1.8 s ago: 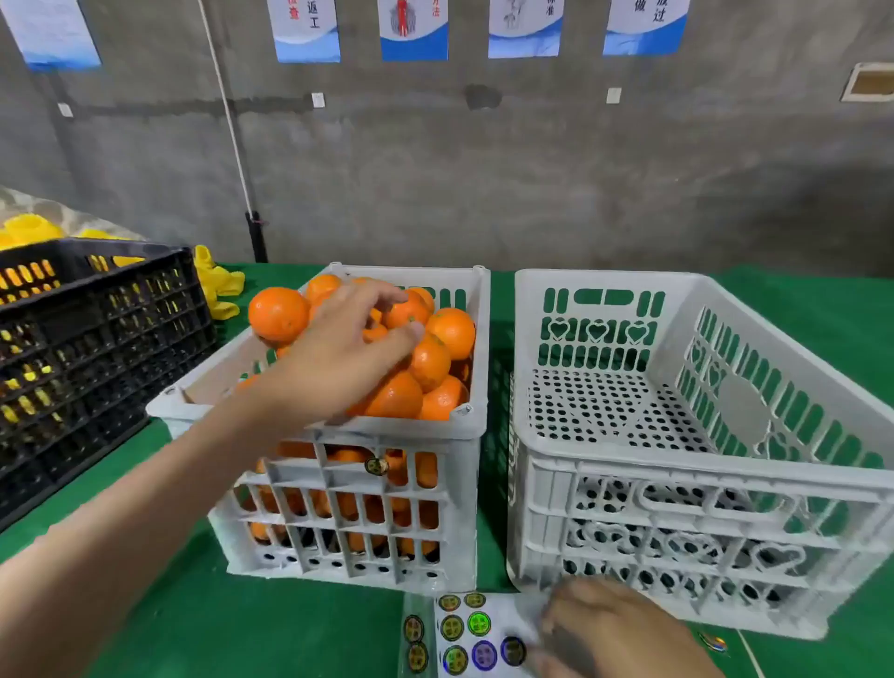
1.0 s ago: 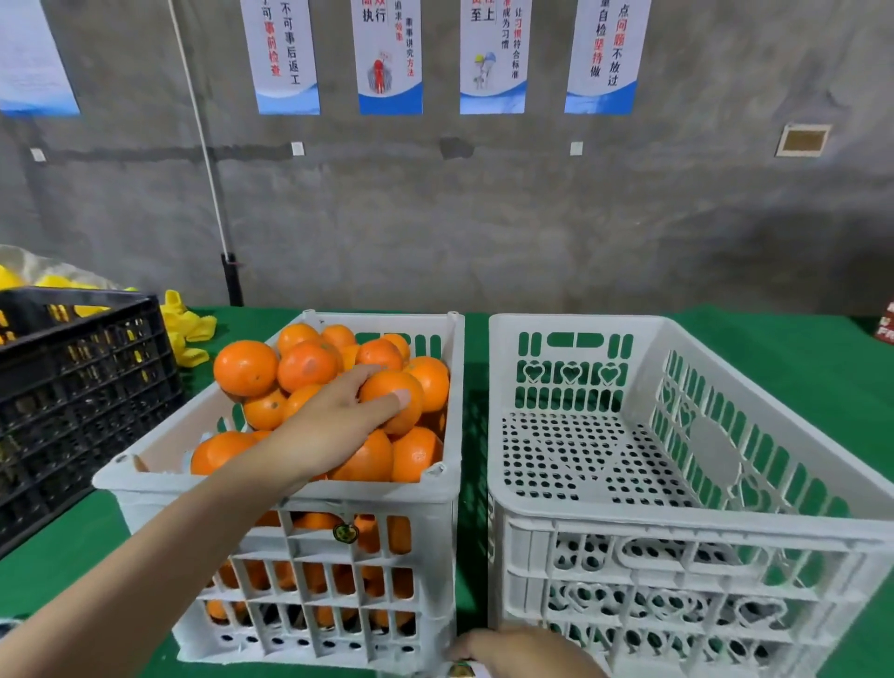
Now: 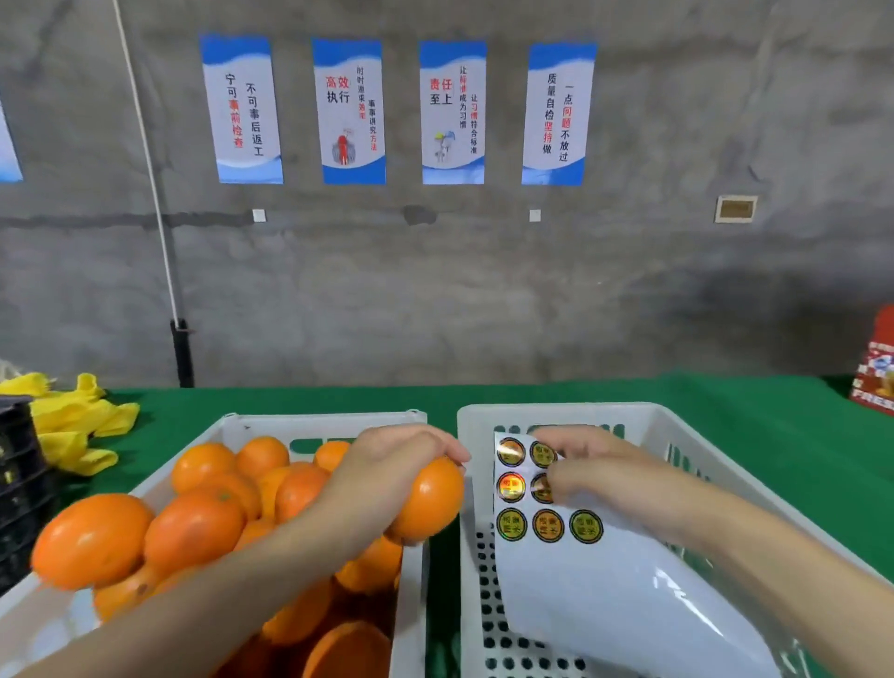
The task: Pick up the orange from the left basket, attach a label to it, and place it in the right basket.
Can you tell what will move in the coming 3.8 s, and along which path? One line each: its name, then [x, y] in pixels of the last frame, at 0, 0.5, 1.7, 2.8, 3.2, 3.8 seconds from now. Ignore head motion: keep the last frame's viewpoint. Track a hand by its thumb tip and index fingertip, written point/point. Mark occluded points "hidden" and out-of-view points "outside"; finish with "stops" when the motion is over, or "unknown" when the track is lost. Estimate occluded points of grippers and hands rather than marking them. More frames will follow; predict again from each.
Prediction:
white sticker sheet: [615, 573] [616, 615] [540, 607] [557, 547] [548, 589] [652, 544]
orange: [426, 498] [461, 538] [459, 549] [459, 519] [459, 524] [494, 532]
round shiny sticker: [510, 452] [511, 461] hidden hidden [480, 491] [524, 517]
left hand: [450, 435]/[472, 440] [503, 486]/[518, 495] [492, 489]/[525, 498] [443, 408]/[492, 445] [461, 426]/[495, 457] [546, 549]/[532, 466]
right hand: [550, 494]/[528, 484] [536, 502]/[496, 468] [510, 502]/[499, 497] [528, 475]/[535, 481] [509, 519]/[505, 513] [584, 389]/[619, 435]

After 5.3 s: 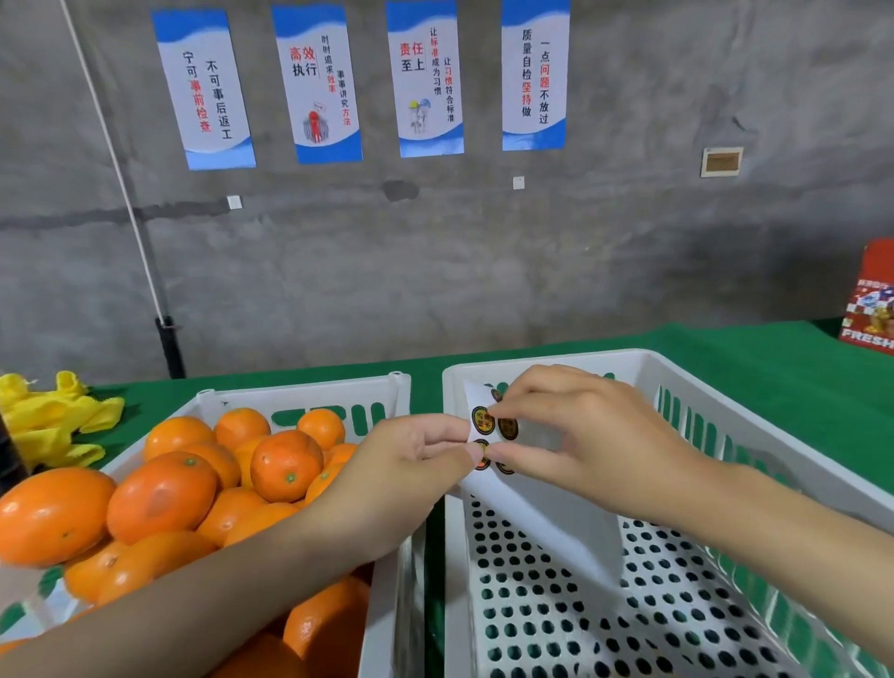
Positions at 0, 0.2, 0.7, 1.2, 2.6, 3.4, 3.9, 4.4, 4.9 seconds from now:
white sticker sheet: [549, 503] [549, 508] [554, 525] [568, 526] [600, 565] [587, 519] [576, 536] [618, 578] [536, 521]
orange: [326, 484] [326, 484] [326, 484] [326, 484] [348, 496] [454, 434] [461, 436] [516, 671] [516, 671]
round shiny sticker: [483, 419] [492, 431] [487, 433] [520, 366] [487, 431] [480, 414] [478, 419] hidden hidden
round shiny sticker: hidden hidden hidden hidden hidden hidden hidden [575, 506] [482, 420]
left hand: [471, 448]/[494, 453] [470, 453]/[504, 450] [471, 459]/[491, 437] [477, 469]/[506, 473] [341, 513]/[364, 455] [493, 468]/[457, 427] [491, 472]/[465, 419] [532, 521]/[530, 480] [487, 437]/[496, 469]
right hand: [488, 450]/[480, 416] [483, 454]/[469, 429] [497, 441]/[484, 455] [537, 359]/[527, 381] [500, 418]/[497, 431] [492, 431]/[506, 446] [500, 414]/[515, 450] [519, 366]/[534, 445] [506, 379]/[498, 376]

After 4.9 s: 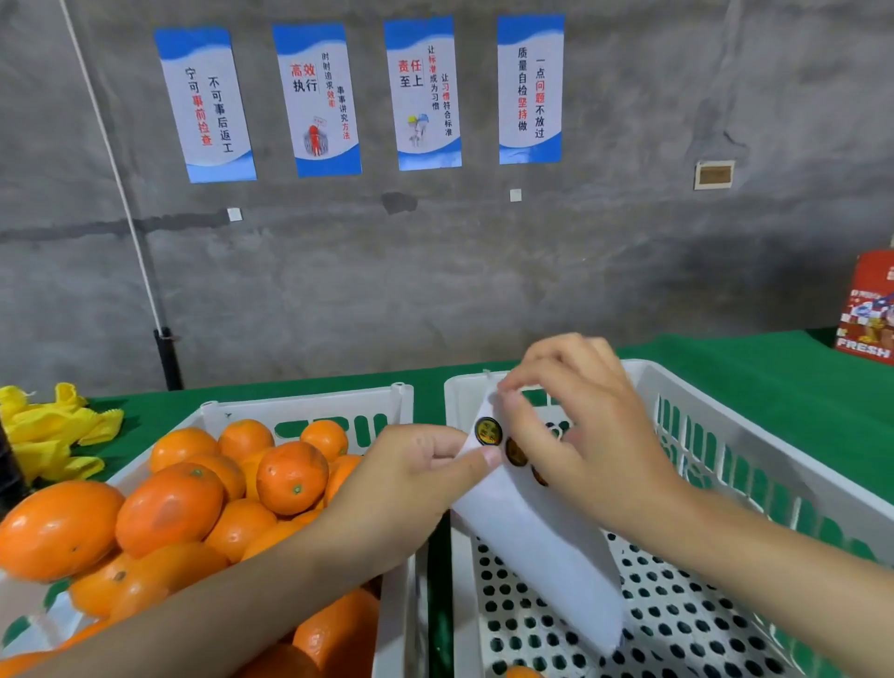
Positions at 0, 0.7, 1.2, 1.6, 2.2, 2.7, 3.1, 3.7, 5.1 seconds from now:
white sticker sheet: [542, 531] [532, 537] [545, 557] [547, 532] [587, 579] [613, 576] [616, 555] [598, 524] [604, 572]
orange: [345, 478] [345, 478] [345, 478] [345, 478] [345, 478] [360, 492] [351, 384] [459, 461] [448, 440]
round shiny sticker: [487, 431] [480, 445] [488, 437] [494, 429] [487, 406] [483, 440] [501, 405] [501, 395] [469, 416]
left hand: [493, 448]/[502, 479] [471, 457]/[478, 485] [472, 481]/[494, 481] [468, 481]/[476, 504] [508, 485]/[523, 506] [376, 524]/[387, 443] [350, 348]/[358, 374] [448, 388]/[474, 483] [423, 393]/[446, 472]
right hand: [511, 391]/[502, 388] [489, 446]/[478, 449] [492, 468]/[480, 471] [507, 426]/[510, 452] [508, 406]/[511, 433] [497, 435]/[482, 417] [511, 404]/[503, 390] [513, 399]/[502, 395] [499, 467]/[458, 427]

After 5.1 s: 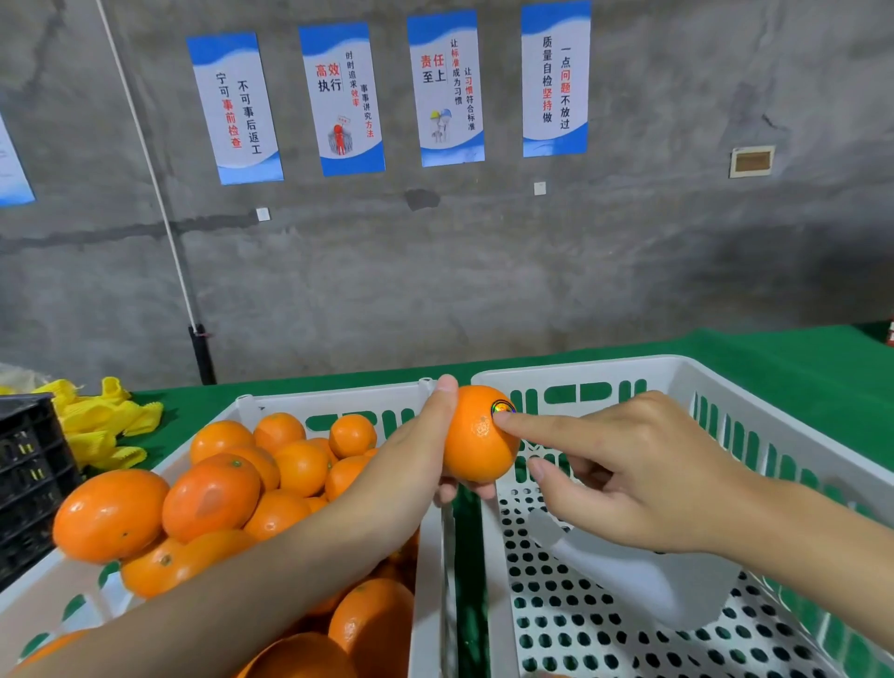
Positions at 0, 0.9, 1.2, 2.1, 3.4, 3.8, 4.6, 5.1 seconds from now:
white sticker sheet: [645, 573] [684, 549] [657, 614] [531, 461] [634, 579] [658, 593] [637, 527] [641, 565]
orange: [479, 435] outside stops
orange: hidden [393, 481] [393, 481] hidden hidden [392, 483] [497, 462] [487, 467]
round shiny sticker: [501, 411] [540, 664] hidden hidden hidden hidden hidden hidden
round shiny sticker: hidden [647, 477] [621, 536] [523, 411] [504, 425] [502, 451] [522, 414] [509, 453]
left hand: [456, 388]/[476, 467] [576, 565]/[574, 498] [586, 536]/[573, 487] [491, 412]/[529, 423] [488, 434]/[473, 463] [407, 516]/[406, 442] [537, 505]/[522, 402] [531, 505]/[515, 416]
right hand: [533, 462]/[490, 422] [568, 359]/[576, 404] [516, 416]/[516, 461] [516, 432]/[515, 409] [520, 421]/[511, 438] [512, 445]/[508, 454] [528, 425]/[525, 409] [512, 473]/[510, 469]

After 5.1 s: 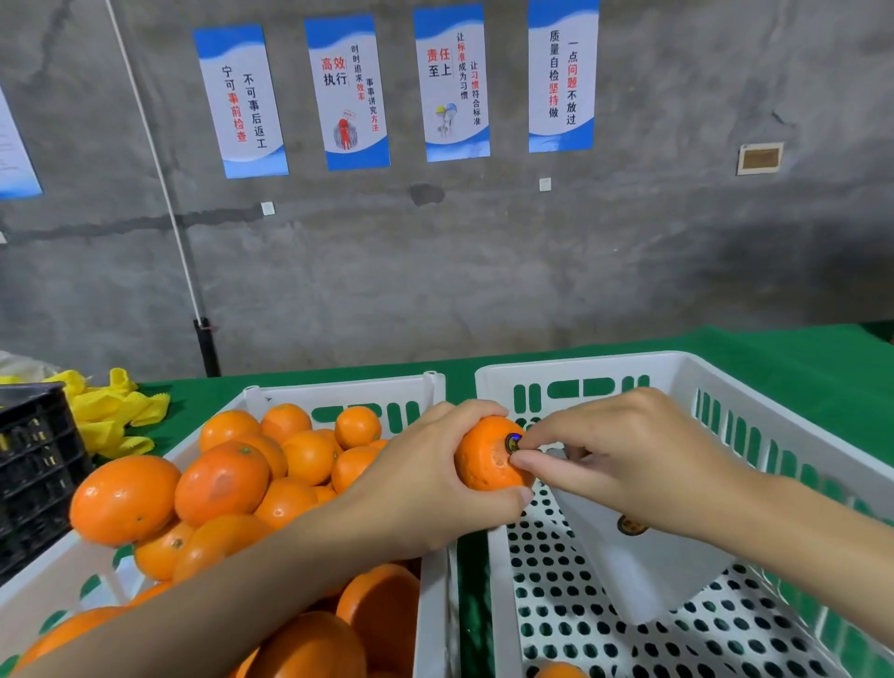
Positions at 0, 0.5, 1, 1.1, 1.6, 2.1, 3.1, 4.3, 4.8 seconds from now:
white sticker sheet: [643, 552] [647, 553] [670, 575] [651, 575] [691, 540] [614, 596] [520, 448] [527, 484] [527, 462]
orange: [493, 454] [492, 430] [524, 483] [535, 489] [524, 515] stops
round shiny sticker: [514, 443] [500, 419] [518, 451] [540, 474] hidden hidden [517, 515] stops
round shiny sticker: hidden hidden hidden hidden hidden [617, 516] [508, 400] [510, 415] [517, 415]
left hand: [535, 494]/[520, 408] [537, 465]/[510, 386] [557, 502]/[537, 431] [570, 527]/[556, 440] [560, 563]/[582, 533] [601, 538]/[585, 478] [474, 436]/[525, 422] [506, 415]/[539, 439] [511, 419]/[521, 451]
right hand: [517, 462]/[515, 458] [530, 443]/[492, 389] [558, 381]/[617, 432] [565, 362]/[628, 417] [565, 360]/[623, 414] [515, 376]/[532, 441] [516, 412]/[504, 399] [517, 426]/[513, 421] [527, 425]/[514, 422]

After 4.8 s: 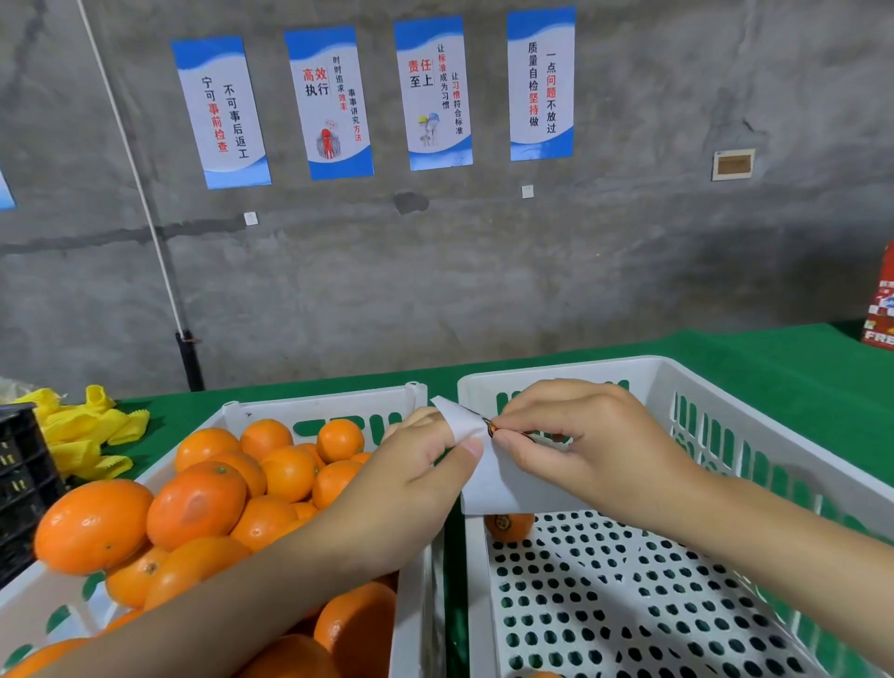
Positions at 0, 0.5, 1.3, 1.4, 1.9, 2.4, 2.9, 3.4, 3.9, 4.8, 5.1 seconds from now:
white sticker sheet: [503, 472] [513, 488] [582, 531] [591, 555] [624, 566] [624, 561] [611, 527] [591, 523] [574, 542] [643, 541] [628, 520]
orange: [338, 485] [338, 485] [338, 485] [338, 485] [348, 486] [357, 472] [470, 450] [482, 485] [477, 479] [524, 540] [537, 635]
round shiny sticker: [492, 426] [488, 423] [481, 416] [484, 408] [485, 441] [490, 449] [507, 408] [489, 454] [489, 454] [528, 512] hidden
left hand: [486, 430]/[497, 462] [481, 441]/[487, 476] [530, 515]/[479, 538] [513, 521]/[490, 539] [370, 503]/[363, 445] [377, 477]/[358, 437] [519, 488]/[496, 410] [525, 535]/[505, 452] [522, 526]/[506, 442] [541, 589]/[561, 470] [543, 584]/[540, 464]
right hand: [501, 436]/[489, 433] [501, 440]/[487, 450] [497, 414]/[499, 438] [500, 407]/[515, 443] [499, 434]/[498, 447] [497, 441]/[490, 441] [509, 413]/[517, 396] [499, 467]/[493, 460] [509, 462]/[480, 461] [559, 373]/[569, 409] [553, 357]/[556, 388]

